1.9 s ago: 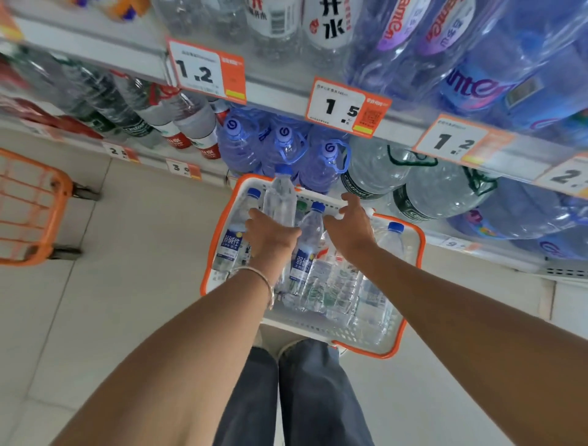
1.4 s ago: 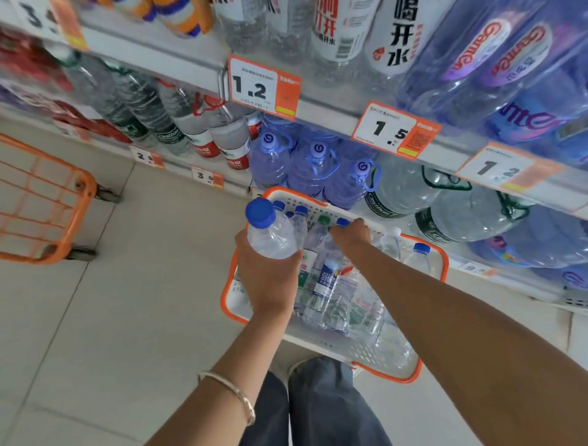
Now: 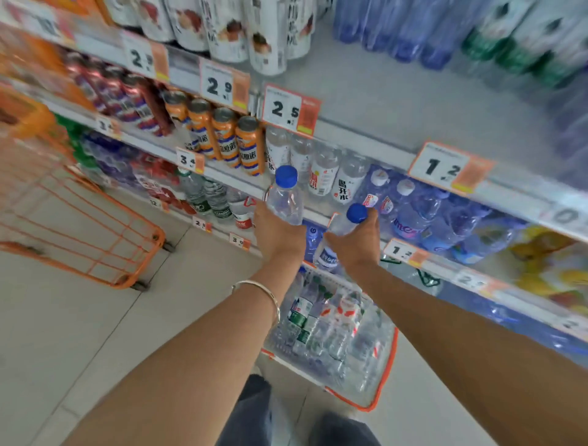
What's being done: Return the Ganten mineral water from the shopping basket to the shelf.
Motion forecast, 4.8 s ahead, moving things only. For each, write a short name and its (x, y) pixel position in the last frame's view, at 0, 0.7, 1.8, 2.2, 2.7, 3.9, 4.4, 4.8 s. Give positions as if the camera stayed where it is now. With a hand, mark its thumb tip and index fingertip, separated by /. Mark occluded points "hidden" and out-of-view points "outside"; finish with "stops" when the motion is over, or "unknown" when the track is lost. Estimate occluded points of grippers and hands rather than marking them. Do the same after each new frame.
blue-capped water bottle: (285, 204) (276, 52) outside outside outside outside stops
blue-capped water bottle: (336, 240) (471, 82) hidden hidden hidden hidden outside outside
left hand: (301, 226)/(277, 209) (358, 60)/(260, 18) unknown
right hand: (326, 234)/(354, 216) (433, 31)/outside unknown

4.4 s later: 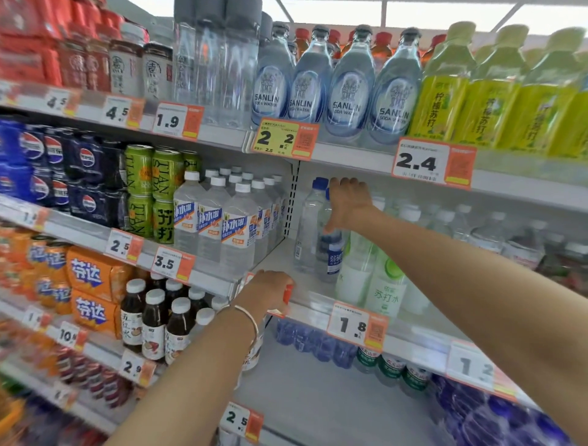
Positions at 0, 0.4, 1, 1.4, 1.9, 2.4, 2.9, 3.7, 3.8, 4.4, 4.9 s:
blue-capped water bottle: (332, 239) (334, 241) (333, 238) (337, 251) stops
left hand: (286, 308)/(290, 290) (287, 309)/(294, 282) (288, 309)/(293, 286) (284, 309)/(290, 292) (289, 317)/(282, 284) outside outside outside outside outside outside
right hand: (324, 229)/(336, 190) (335, 228)/(346, 190) (345, 214)/(351, 182) (325, 229)/(322, 208) (330, 325)/(327, 284) outside outside outside outside outside outside

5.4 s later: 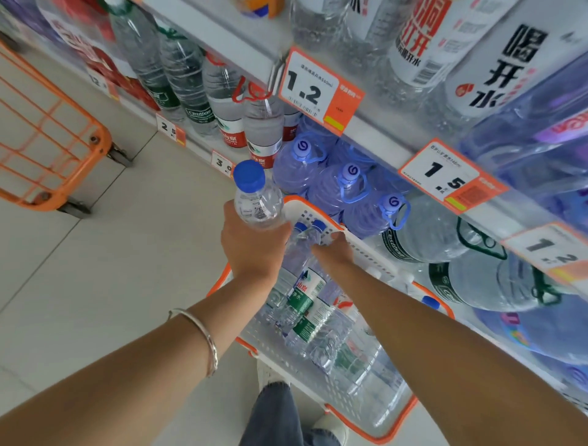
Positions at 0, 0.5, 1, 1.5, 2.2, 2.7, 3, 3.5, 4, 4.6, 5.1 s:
blue-capped water bottle: (258, 207) (255, 196) (258, 184) (271, 76) hidden hidden hidden hidden hidden hidden hidden
blue-capped water bottle: (299, 257) (292, 260) (295, 263) (416, 196) hidden hidden hidden hidden hidden hidden hidden
left hand: (285, 218)/(254, 205) (280, 213)/(247, 198) (285, 201)/(247, 184) (327, 97)/(249, 76) unknown
right hand: (311, 245)/(331, 237) (294, 238)/(325, 242) (286, 253)/(322, 240) (382, 207)/(455, 150) unknown

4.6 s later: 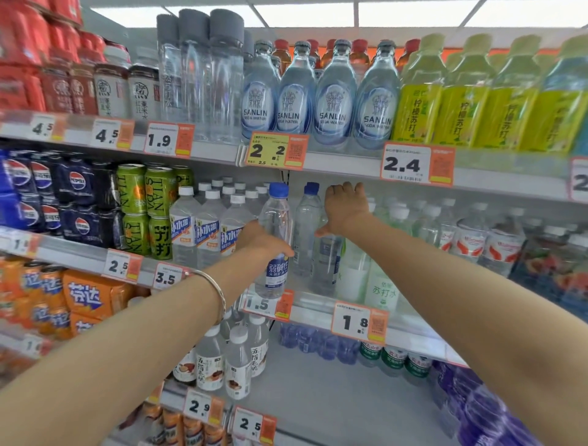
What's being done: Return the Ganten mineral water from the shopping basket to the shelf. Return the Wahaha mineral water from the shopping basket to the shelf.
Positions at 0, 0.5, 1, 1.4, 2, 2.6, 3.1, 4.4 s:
blue-capped water bottle: (274, 241) (288, 233) (298, 238) stops
left hand: (290, 255)/(264, 236) (305, 250)/(286, 233) (310, 254)/(289, 235) (310, 254)/(297, 235) (294, 245)/(275, 237) outside outside outside
right hand: (313, 233)/(333, 188) (329, 222)/(337, 176) (337, 232)/(342, 180) (336, 236)/(340, 185) (320, 260)/(322, 206) outside/(303, 441) outside outside

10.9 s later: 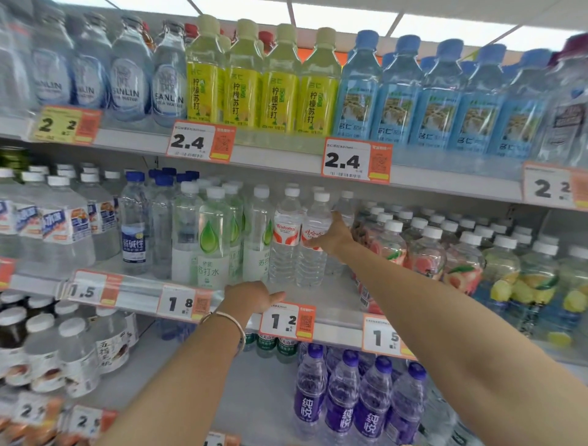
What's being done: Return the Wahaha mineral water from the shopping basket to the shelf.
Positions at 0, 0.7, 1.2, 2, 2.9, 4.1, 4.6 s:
white-capped Wahaha bottle with red label: (315, 240) (314, 239) (315, 239) (303, 255) hidden hidden hidden
left hand: (286, 293)/(257, 305) (285, 293)/(257, 305) (284, 293)/(258, 306) (235, 434)/(226, 429) outside outside outside
right hand: (302, 244)/(327, 216) (301, 243)/(322, 216) (301, 243)/(336, 205) (251, 417)/(260, 393) outside outside outside

